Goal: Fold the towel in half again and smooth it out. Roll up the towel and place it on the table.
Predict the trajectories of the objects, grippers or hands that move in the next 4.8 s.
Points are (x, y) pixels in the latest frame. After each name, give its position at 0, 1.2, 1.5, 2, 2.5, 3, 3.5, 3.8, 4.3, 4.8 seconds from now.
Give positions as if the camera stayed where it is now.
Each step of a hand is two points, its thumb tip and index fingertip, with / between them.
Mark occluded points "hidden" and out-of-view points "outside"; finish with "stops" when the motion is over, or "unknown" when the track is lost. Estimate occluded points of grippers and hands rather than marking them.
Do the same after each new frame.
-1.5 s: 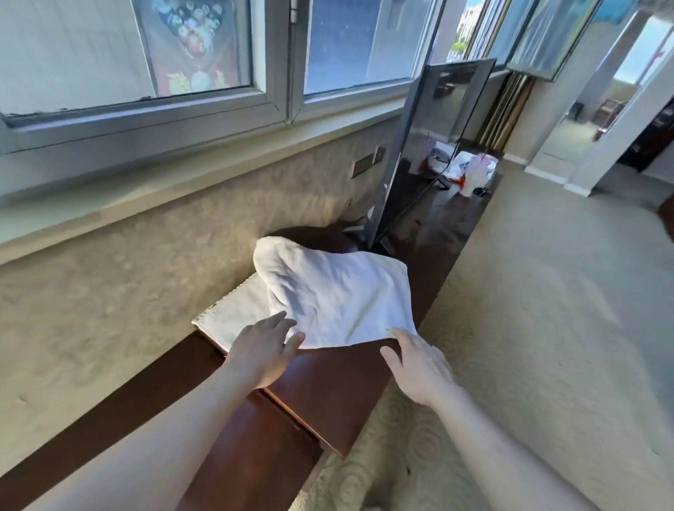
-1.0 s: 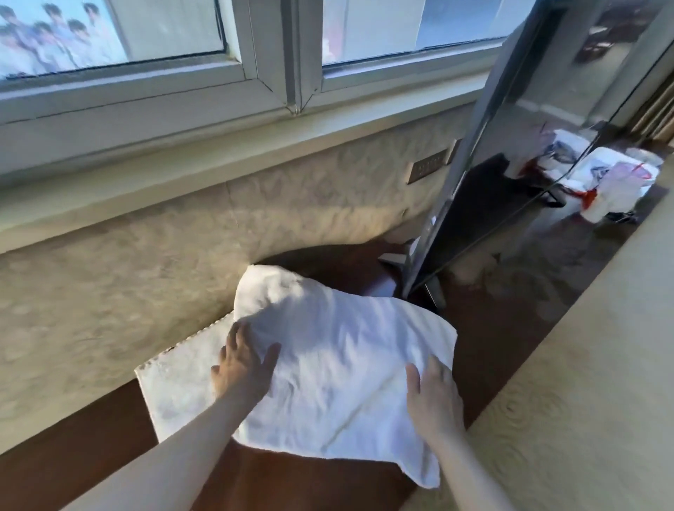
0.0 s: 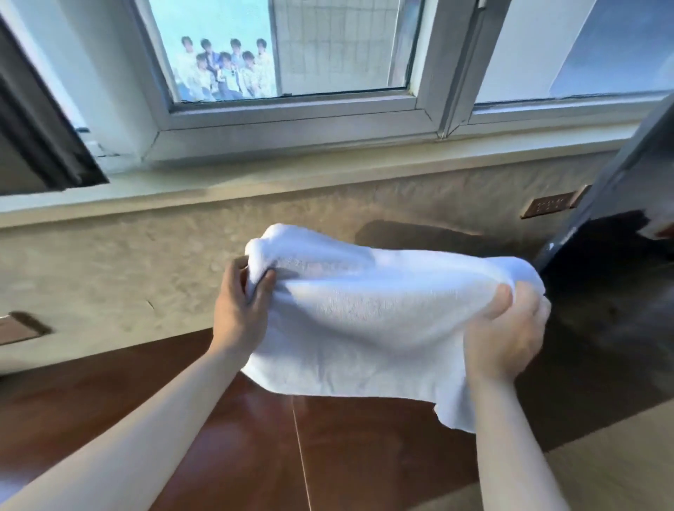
white terry towel: (379, 321) (78, 453) (78, 453) (62, 452) (57, 453) (57, 454) (57, 455) (53, 452) (54, 455) (70, 452)
left hand: (271, 272)/(263, 267) (28, 477)/(19, 444) (92, 448)/(103, 418) (127, 442)/(134, 404) (127, 445)/(136, 404) (121, 438)/(129, 403) stops
right hand: (511, 289)/(511, 293) (139, 426)/(161, 396) (131, 440)/(156, 414) (149, 445)/(171, 407) (152, 444)/(173, 408) (132, 451)/(147, 416) (160, 395)/(164, 373) (151, 421)/(172, 391) (134, 481)/(149, 442) (126, 473)/(146, 438)

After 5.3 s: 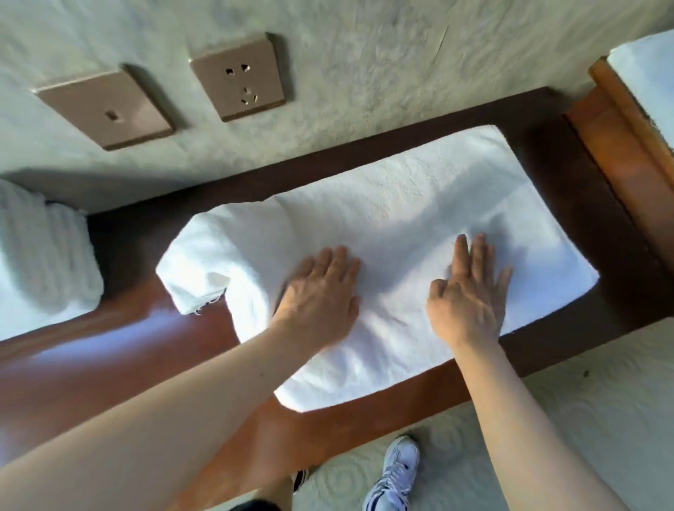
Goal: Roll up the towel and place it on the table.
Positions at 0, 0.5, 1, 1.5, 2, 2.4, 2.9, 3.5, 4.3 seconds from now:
white terry towel: (384, 263) (361, 259) (353, 262) (316, 287) (311, 294) (304, 293) (327, 282) (321, 284) (304, 289)
left hand: (356, 292)/(351, 264) (192, 273)/(168, 238) (172, 246)/(177, 255) (159, 223)/(152, 234) (240, 333)/(238, 288) (264, 349)/(254, 304) (235, 334)/(212, 292) (187, 263)/(156, 237) (195, 279)/(169, 248)
right hand: (444, 273)/(464, 234) (307, 367)/(320, 347) (288, 374)/(300, 358) (285, 385)/(269, 370) (196, 462)/(184, 501) (307, 292)/(314, 255) (308, 301)/(317, 255) stops

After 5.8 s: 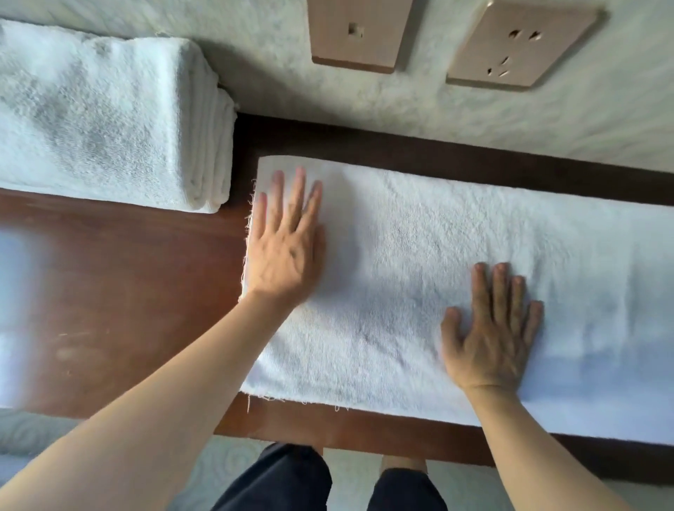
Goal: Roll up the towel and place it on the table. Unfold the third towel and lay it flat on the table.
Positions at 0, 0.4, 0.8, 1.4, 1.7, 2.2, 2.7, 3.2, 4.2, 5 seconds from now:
white terry towel: (484, 300) (492, 303) (501, 308) (464, 307) (494, 312) (546, 302) (507, 311) (442, 306) (357, 279) (357, 271)
left hand: (319, 226)/(312, 184) (318, 317)/(315, 270) (418, 321)/(412, 271) (596, 307)/(589, 263) (629, 295)/(625, 251) outside (657, 236)/(662, 224) (364, 160)/(387, 129) (330, 301)/(331, 246) (348, 310)/(334, 257)
right hand: (457, 308)/(488, 267) (459, 310)/(488, 267) (456, 309)/(484, 269) (594, 326)/(605, 290) outside outside outside (376, 324)/(392, 315) (391, 282)/(386, 245) (459, 229)/(485, 192)

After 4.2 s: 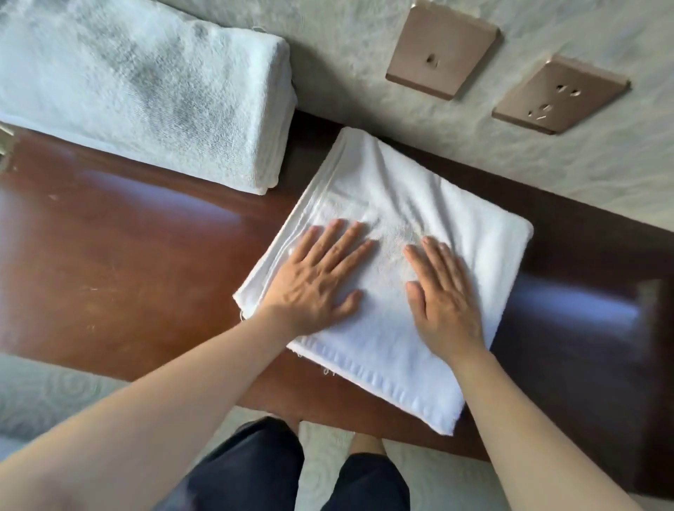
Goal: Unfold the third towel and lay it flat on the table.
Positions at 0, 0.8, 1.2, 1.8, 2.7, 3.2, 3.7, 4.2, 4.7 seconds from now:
white terry towel: (384, 274) (384, 267) (388, 262) (388, 256) (394, 259) (405, 251) (408, 259) (416, 247) (436, 207)
left hand: (359, 290)/(367, 240) (374, 300)/(368, 251) (372, 298)/(363, 245) (371, 299)/(362, 246) (352, 172)/(349, 140) (385, 292)/(393, 248) (327, 348)/(349, 320) (306, 310)/(326, 283) (345, 131)/(334, 158)
right hand: (414, 280)/(413, 247) (479, 242)/(502, 214) (445, 191)/(464, 160) (401, 309)/(415, 268) (413, 304)/(425, 261) (419, 299)/(436, 258) (414, 326)/(422, 281) (481, 353)/(477, 317) (550, 197)/(523, 215)

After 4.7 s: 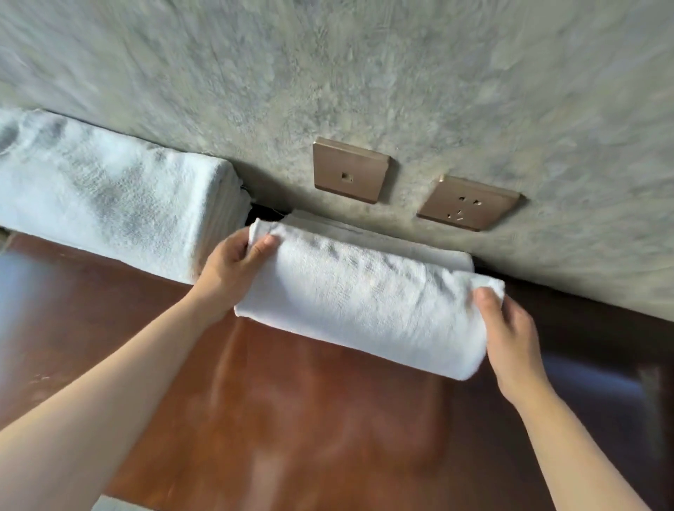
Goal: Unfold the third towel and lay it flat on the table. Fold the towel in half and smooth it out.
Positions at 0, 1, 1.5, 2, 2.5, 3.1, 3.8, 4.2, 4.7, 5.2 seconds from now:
white terry towel: (369, 300) (371, 291) (365, 289) (375, 293) (376, 334) outside (57, 175) (34, 161) (65, 168) (14, 161)
left hand: (276, 234)/(272, 255) (291, 251)/(276, 248) (288, 247)/(269, 244) (336, 267)/(331, 232) (310, 267)/(290, 287) outside (7, 113)/(5, 118) (82, 159)/(113, 140) (97, 172)/(127, 140) (39, 148)/(79, 118)
right hand: (479, 292)/(465, 305) (460, 306)/(462, 297) (455, 276)/(463, 287) (427, 287)/(444, 256) (462, 314)/(476, 316) (192, 152)/(202, 162) (195, 160)/(221, 178) (112, 157)/(155, 114) (137, 182)/(155, 139) (84, 173)/(137, 143)

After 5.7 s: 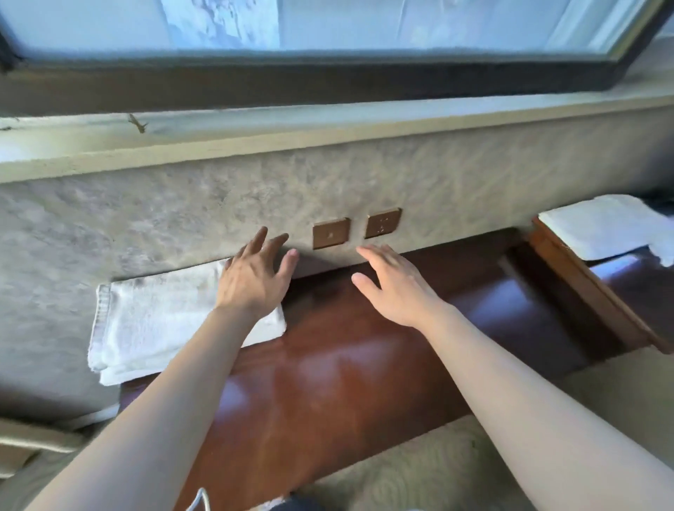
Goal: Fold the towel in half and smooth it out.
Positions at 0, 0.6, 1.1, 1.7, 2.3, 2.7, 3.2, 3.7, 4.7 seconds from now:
crumpled white towel: (651, 227) (651, 227) (651, 227) (651, 227) (653, 236) (667, 227) (557, 283) (448, 306) (428, 327)
left hand: (294, 252)/(286, 235) outside outside outside outside outside (584, 290)/(587, 284) (477, 347)/(464, 332) (384, 349)/(367, 326)
right hand: (354, 273)/(360, 246) outside outside outside outside outside (614, 282)/(620, 268) (492, 301)/(484, 285) (403, 359)/(399, 333)

